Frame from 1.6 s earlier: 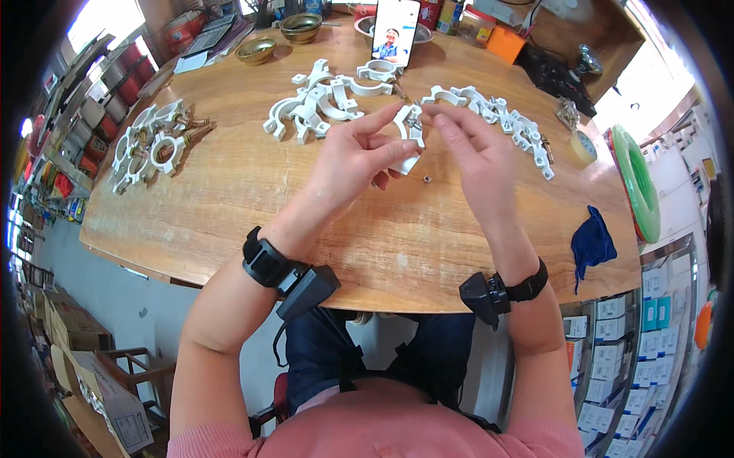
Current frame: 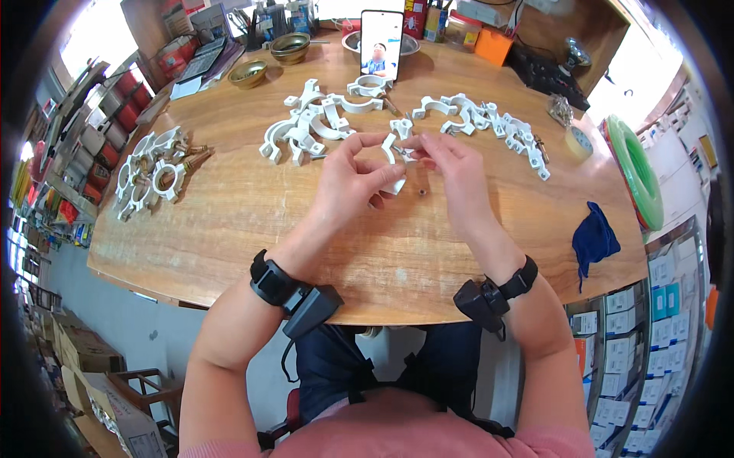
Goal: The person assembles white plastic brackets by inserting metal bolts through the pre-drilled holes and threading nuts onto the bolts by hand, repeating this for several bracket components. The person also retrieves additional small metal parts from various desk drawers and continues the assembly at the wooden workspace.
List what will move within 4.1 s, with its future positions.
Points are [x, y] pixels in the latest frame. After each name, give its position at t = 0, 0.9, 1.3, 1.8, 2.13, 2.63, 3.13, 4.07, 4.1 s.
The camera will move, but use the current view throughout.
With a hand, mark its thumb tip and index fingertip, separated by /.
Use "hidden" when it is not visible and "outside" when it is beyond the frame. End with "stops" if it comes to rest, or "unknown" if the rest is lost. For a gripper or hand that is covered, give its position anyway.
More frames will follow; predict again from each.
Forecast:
white plastic half-ring bracket: [392, 161] [390, 162] [392, 161] [393, 164] [393, 163] [390, 161] [392, 161] [375, 169] [370, 168]
left hand: [401, 168]/[385, 143] [400, 168]/[381, 146] [403, 166]/[384, 146] [404, 170]/[385, 148] [404, 168]/[385, 146] [400, 169]/[382, 145] [401, 167]/[384, 144] [381, 145]/[385, 149] [382, 146]/[387, 151]
right hand: [424, 138]/[408, 147] [426, 140]/[409, 144] [421, 136]/[405, 148] [406, 147]/[396, 158] [411, 141]/[400, 159] [405, 152]/[398, 165] [405, 150]/[397, 160] [425, 187]/[428, 180] [425, 189]/[429, 182]

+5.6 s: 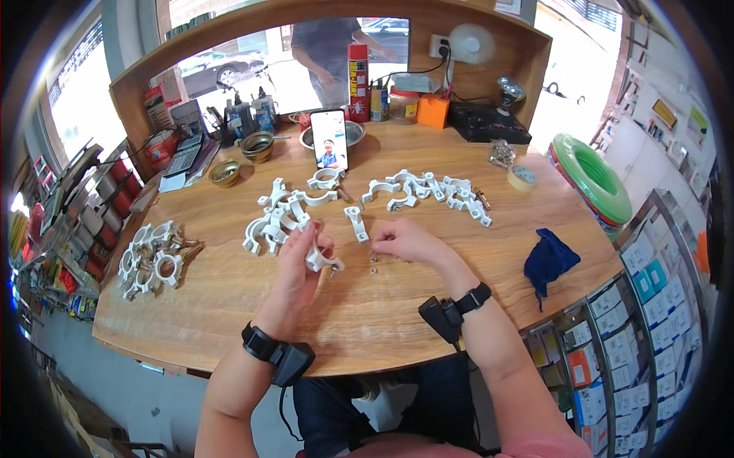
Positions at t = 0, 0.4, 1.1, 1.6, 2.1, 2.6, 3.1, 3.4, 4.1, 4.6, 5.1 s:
white plastic half-ring bracket: [318, 256] [303, 254] [302, 248] [297, 254] [299, 254] [263, 258] [150, 400] [167, 413] hidden hidden hidden
key ring with brown fob: hidden hidden hidden hidden hidden [573, 213] [568, 211] [597, 226] [561, 329] [577, 373] hidden
wooden drawer holding papers and pens: hidden hidden hidden hidden hidden hidden hidden hidden [537, 335] [575, 340] [601, 385]
left hand: [310, 225]/[321, 225] [288, 224]/[298, 225] [285, 218]/[296, 222] [278, 220]/[290, 221] [282, 220]/[292, 221] [240, 214]/[256, 207] [111, 365]/[119, 368] [136, 386]/[144, 390] [176, 392]/[183, 386] [180, 391]/[181, 388] [168, 370]/[178, 375]
right hand: [374, 248]/[381, 250] [467, 153]/[458, 168] [624, 161]/[609, 162] [615, 168]/[602, 174] [606, 175]/[596, 186] [569, 196]/[573, 196] [576, 220]/[575, 213] [600, 210]/[599, 213] [569, 309]/[565, 315] [586, 344]/[583, 352] [616, 356]/[617, 351]

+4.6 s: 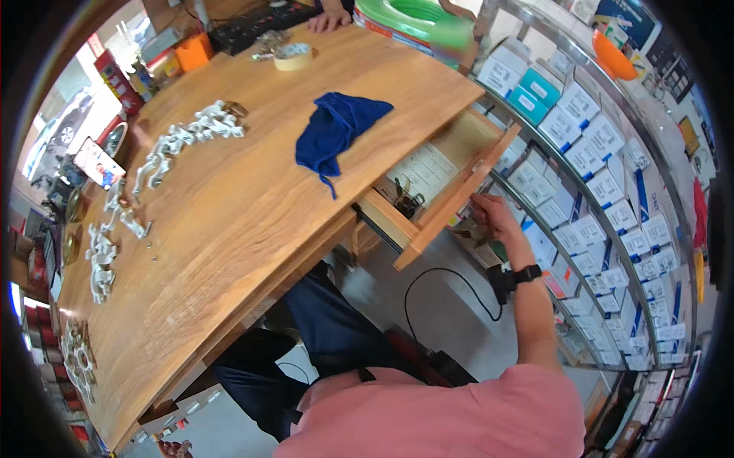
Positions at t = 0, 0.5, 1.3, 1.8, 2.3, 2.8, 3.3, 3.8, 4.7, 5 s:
key ring with brown fob: [482, 232] hidden hidden hidden hidden [204, 68] [109, 438] [130, 457] [174, 434] [200, 425]
bunch of keys with black fob: [406, 200] [406, 200] [456, 168] [376, 64] hidden hidden hidden hidden hidden hidden
wooden drawer holding papers and pens: [459, 195] [513, 248] stops
wooden drawer holding green cutter: hidden hidden hidden hidden hidden [166, 430] [166, 430] [161, 421] [194, 437] [200, 444]
left hand: [163, 443]/[166, 440] [153, 433]/[161, 431] [160, 432]/[166, 427] [173, 429]/[174, 423] [175, 425]/[171, 418] [155, 434]/[154, 425] [153, 429]/[157, 427] [157, 424]/[162, 417] [199, 437]/[205, 437] [207, 444]/[213, 444]
right hand: [475, 195]/[476, 205] [515, 207]/[513, 198] [504, 175]/[509, 163] [393, 54]/[396, 47] [417, 33]/[421, 25] [145, 50]/[167, 52] [95, 433]/[93, 425] [122, 453]/[119, 448] [169, 434]/[167, 432] [191, 427]/[192, 424]

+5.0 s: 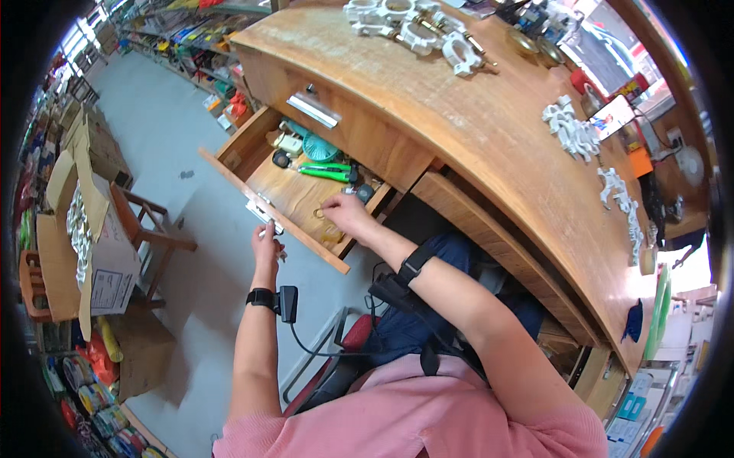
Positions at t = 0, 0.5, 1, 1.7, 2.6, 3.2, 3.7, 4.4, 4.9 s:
white plastic half-ring bracket: hidden hidden [304, 232] [611, 248] [623, 196] [635, 204] [634, 205] [626, 205] [619, 200]
wooden drawer holding papers and pens: [589, 429] [589, 429] [554, 443] [567, 361] hidden hidden hidden hidden hidden
wooden drawer holding green cutter: [268, 211] [289, 166] [334, 185] hidden hidden hidden hidden hidden hidden
left hand: [271, 220]/[272, 227] [285, 179]/[294, 173] [310, 202]/[319, 205] [634, 211]/[627, 222] [626, 172]/[626, 178] [642, 231]/[650, 191] [632, 226]/[642, 210] [621, 221]/[628, 196] [615, 217]/[617, 191]
right hand: [324, 214]/[323, 212] [549, 343]/[546, 333] [566, 450]/[561, 443] [592, 371]/[597, 362] [619, 219]/[614, 212] [642, 216]/[634, 211] [631, 218]/[624, 214] [629, 217]/[627, 216] [637, 218]/[631, 214]

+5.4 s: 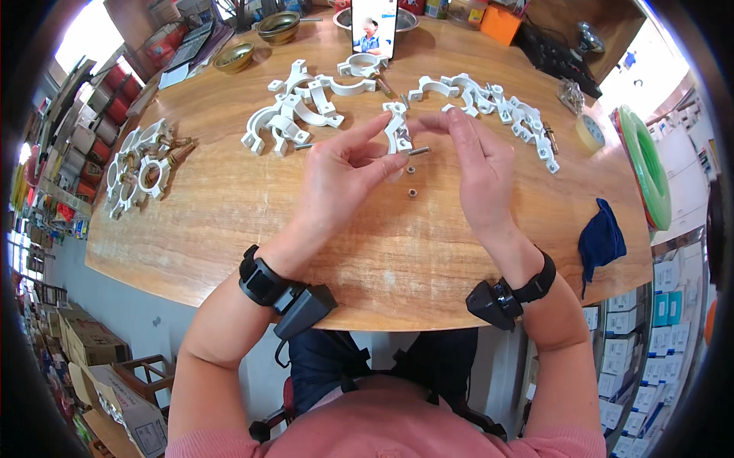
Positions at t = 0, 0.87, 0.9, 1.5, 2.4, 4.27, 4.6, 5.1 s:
white plastic half-ring bracket: [395, 131] [395, 128] [398, 132] [394, 131] [397, 137] [396, 137] [399, 140] [398, 145]
small steel bolt: [407, 128] [409, 125] [411, 128] [408, 125] [409, 140] [407, 143] [411, 144] [407, 149]
left hand: [400, 161]/[388, 119] [401, 161]/[388, 116] [401, 163]/[388, 117] [399, 162]/[384, 127] [403, 164]/[389, 129] [404, 162]/[388, 131] stops
right hand: [450, 117]/[421, 120] [437, 120]/[423, 116] [430, 124]/[418, 121] [440, 121]/[427, 122] [419, 132]/[406, 140] [412, 142]/[402, 143] [414, 141]/[411, 140] [410, 152]/[412, 149]

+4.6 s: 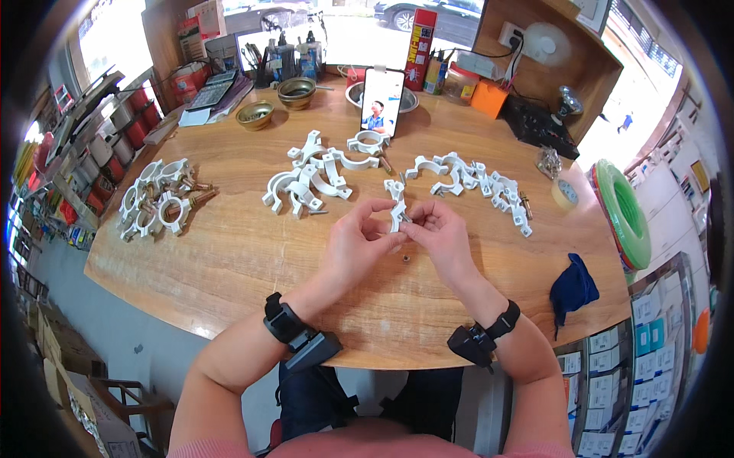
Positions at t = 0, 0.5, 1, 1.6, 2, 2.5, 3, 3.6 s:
white plastic half-ring bracket: [398, 215] [396, 219] [387, 230] [393, 238] [395, 240] [375, 234] [360, 228] [354, 226]
small steel bolt: [407, 219] [404, 223] hidden hidden hidden [415, 220] [426, 246] [425, 243]
small steel hex nut: hidden hidden hidden [406, 222] [407, 223] [413, 240] [418, 252] [416, 251]
left hand: [401, 235]/[391, 209] [397, 239]/[387, 210] [391, 216]/[389, 203] [397, 223]/[409, 210] [396, 228]/[413, 211] [387, 217]/[398, 205] [360, 187]/[380, 196] [352, 186]/[374, 198]
right hand: [409, 216]/[407, 216] [406, 226]/[408, 223] [420, 245]/[421, 240] [418, 210]/[404, 220] [420, 210]/[406, 222] [429, 209]/[421, 218] [435, 247]/[434, 242] [438, 245]/[439, 240]

